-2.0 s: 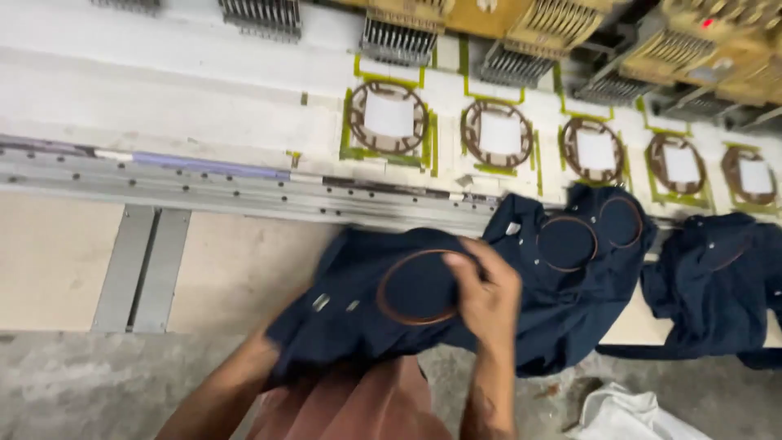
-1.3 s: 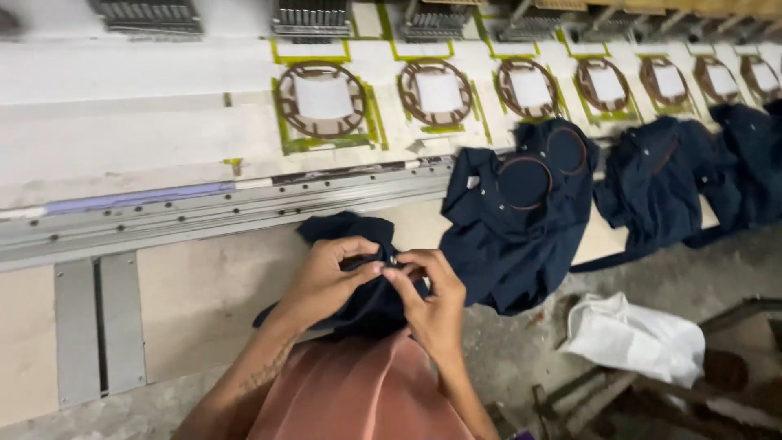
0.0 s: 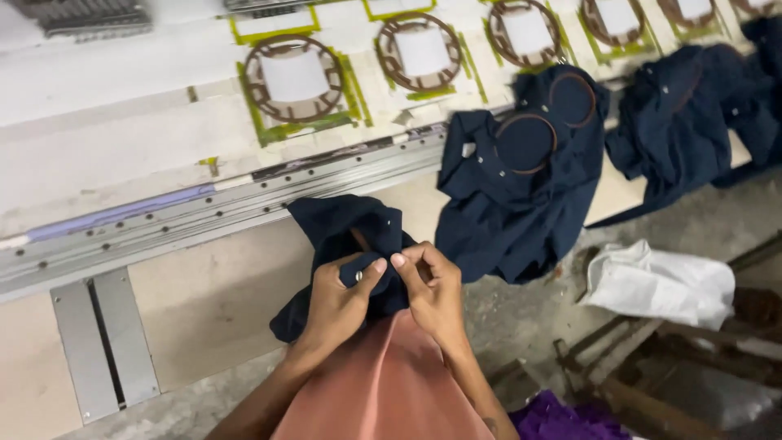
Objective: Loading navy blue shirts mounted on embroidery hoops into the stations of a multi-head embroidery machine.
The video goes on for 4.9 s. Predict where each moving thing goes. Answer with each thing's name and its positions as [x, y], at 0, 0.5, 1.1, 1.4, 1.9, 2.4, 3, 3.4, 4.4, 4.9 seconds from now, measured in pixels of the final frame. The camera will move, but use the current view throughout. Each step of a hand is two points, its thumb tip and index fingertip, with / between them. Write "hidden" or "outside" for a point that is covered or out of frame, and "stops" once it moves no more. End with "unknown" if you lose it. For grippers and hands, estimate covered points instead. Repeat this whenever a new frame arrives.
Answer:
navy shirt with embroidery hoop: [348, 263] [403, 274] [367, 276] [379, 294] [361, 305] [313, 347] [308, 174] [304, 155] [310, 179] [309, 154]
left hand: [383, 266]/[383, 282] [386, 292]/[383, 301] [378, 313]/[349, 321] [382, 325]/[342, 246] [304, 291]/[321, 239] outside/[239, 362] [259, 147]/[267, 100] [255, 95]/[260, 72] [274, 92]/[273, 94] [292, 184]/[268, 166]
right hand: [397, 255]/[396, 264] [435, 261]/[433, 272] [402, 262]/[417, 218] [387, 269]/[386, 270] [425, 274]/[411, 223] [445, 343]/[427, 283] [331, 137]/[345, 97] [318, 83]/[320, 81] [327, 89]/[319, 56] [332, 115]/[328, 78]

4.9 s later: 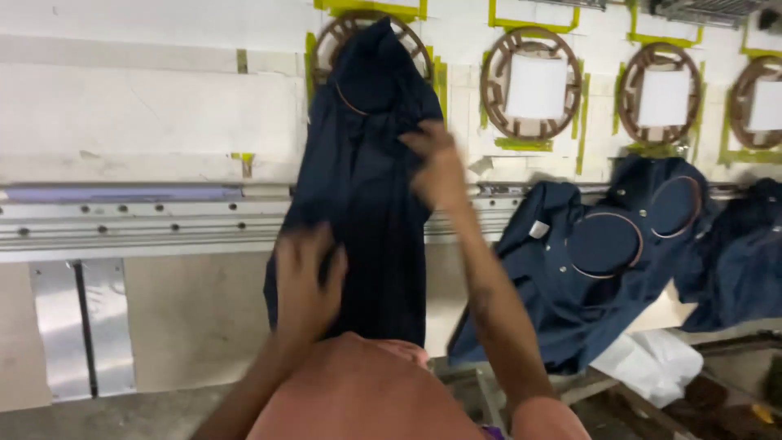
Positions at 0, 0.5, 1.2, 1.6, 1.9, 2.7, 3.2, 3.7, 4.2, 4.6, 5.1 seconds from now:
navy shirt with embroidery hoop: [360, 196] [358, 225] [377, 277] [368, 269] [364, 251] [361, 186] [358, 178] stops
left hand: [333, 247]/[311, 223] [294, 315]/[296, 317] [260, 337]/[262, 318] [203, 321]/[216, 317] [240, 327]/[239, 338] [352, 60]/[350, 24] [365, 37]/[368, 9] [379, 10]/[370, 21] [378, 0]/[361, 23] outside/[361, 20] [385, 3]/[370, 10]
right hand: [402, 155]/[415, 112] [371, 325]/[384, 302] [540, 298]/[534, 302] [458, 334]/[458, 323] [497, 329]/[487, 324] [419, 11]/[419, 11] [415, 39]/[417, 43] [404, 16]/[407, 8] [404, 19]/[402, 12] [394, 39]/[399, 32] [412, 0]/[415, 19]

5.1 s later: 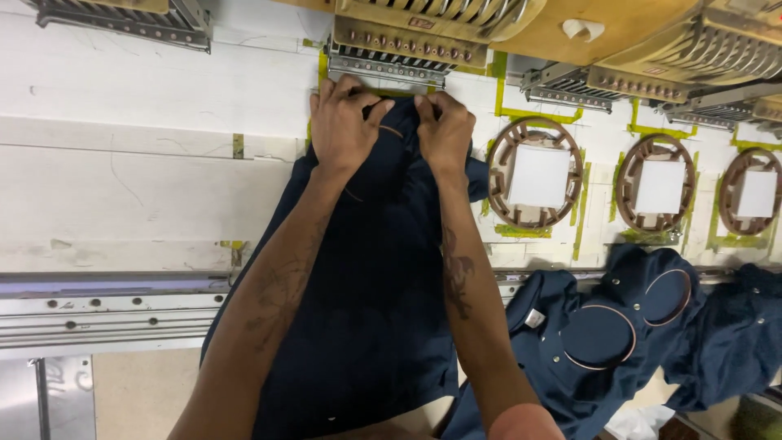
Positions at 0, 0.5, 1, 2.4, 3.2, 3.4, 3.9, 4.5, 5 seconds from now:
navy shirt with embroidery hoop: [360, 269] [368, 269] [358, 285] [354, 274] [349, 275] [353, 279] [348, 281] [357, 266] [360, 276]
left hand: [395, 101]/[379, 102] [380, 96]/[362, 100] [371, 143]/[360, 127] [377, 226]/[335, 129] [390, 200]/[360, 111] [391, 205]/[361, 112] [371, 224]/[327, 125] [380, 221]/[328, 137] [387, 167]/[381, 108]
right hand: [423, 96]/[424, 113] [432, 110]/[454, 120] [424, 158]/[440, 130] [454, 199]/[471, 177] [396, 198]/[439, 148] [393, 203]/[443, 152] [389, 215]/[446, 152] [393, 226]/[456, 163] [388, 162]/[410, 114]

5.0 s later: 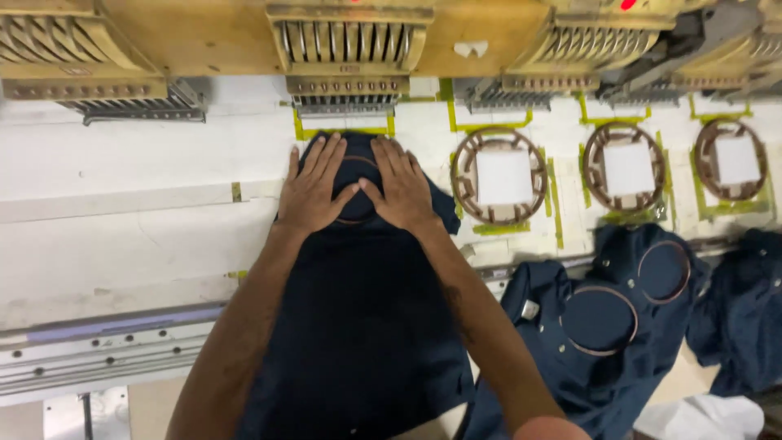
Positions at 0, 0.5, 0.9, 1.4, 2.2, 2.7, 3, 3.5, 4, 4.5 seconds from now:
navy shirt with embroidery hoop: [360, 293] [346, 315] stops
navy shirt with embroidery hoop: [574, 354] [574, 354] [612, 399] outside outside outside outside [564, 382] [571, 379] outside
navy shirt with embroidery hoop: [656, 277] [656, 277] [656, 277] [656, 277] [723, 325] [727, 317] stops
left hand: [358, 184]/[344, 137] [352, 329]/[329, 278] [521, 428]/[523, 380] outside outside outside outside [431, 242]/[428, 234] [350, 157]/[326, 134] outside
right hand: [358, 181]/[369, 138] [551, 280]/[577, 256] [694, 354]/[697, 337] outside/[762, 422] outside outside outside [679, 371]/[669, 359] [678, 386]/[655, 380] [744, 437]/outside

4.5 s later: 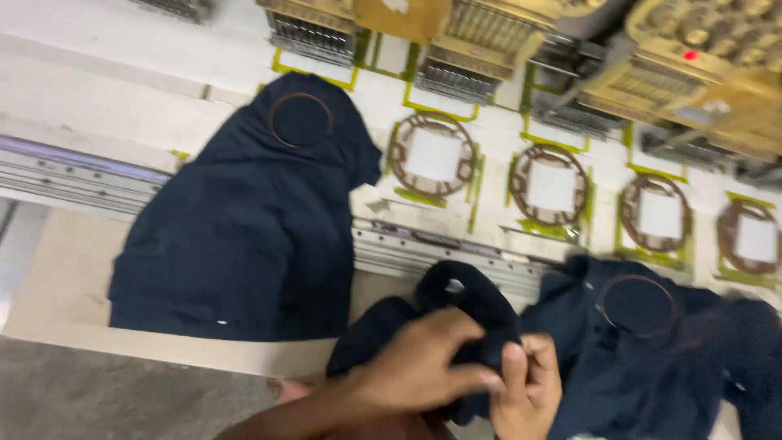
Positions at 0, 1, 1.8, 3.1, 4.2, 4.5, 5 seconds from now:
navy shirt with embroidery hoop: [434, 330] [484, 373] [513, 350] [501, 318] [490, 341] [446, 273] [428, 235]
left hand: [491, 391]/[483, 339] [506, 366]/[507, 370] [491, 338]/[498, 303] [491, 307]/[483, 238] [458, 341]/[473, 306] [407, 217]/[434, 203] [406, 164]/[420, 148]
right hand: [517, 350]/[512, 363] [524, 352]/[509, 365] [509, 331]/[512, 324] [532, 320]/[527, 293] [597, 401]/[573, 352] [488, 252]/[498, 233] [469, 189]/[468, 172]

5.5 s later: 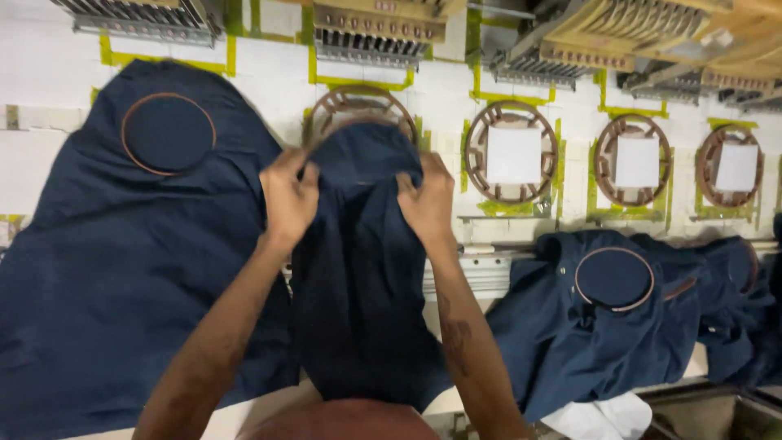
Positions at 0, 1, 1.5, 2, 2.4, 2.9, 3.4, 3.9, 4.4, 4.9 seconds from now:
navy shirt with embroidery hoop: [364, 269] [361, 259] [365, 261] [366, 258] [368, 256] [370, 272] [384, 317] [389, 359] [376, 350] [381, 333]
left hand: [312, 165]/[325, 144] [322, 150]/[327, 133] [345, 170]/[329, 134] [341, 168]/[324, 124] [336, 176]/[323, 149] [389, 399]/[380, 367] outside/[327, 439] outside/[271, 438] [229, 395]/[204, 377] [212, 398]/[219, 372]
right hand: [408, 173]/[406, 161] [390, 160]/[395, 126] [400, 166]/[404, 143] [390, 154]/[408, 134] [381, 167]/[401, 121] [460, 213]/[468, 189] [442, 375]/[437, 360] [497, 401]/[501, 378] [523, 397]/[510, 360] [511, 388]/[521, 373]

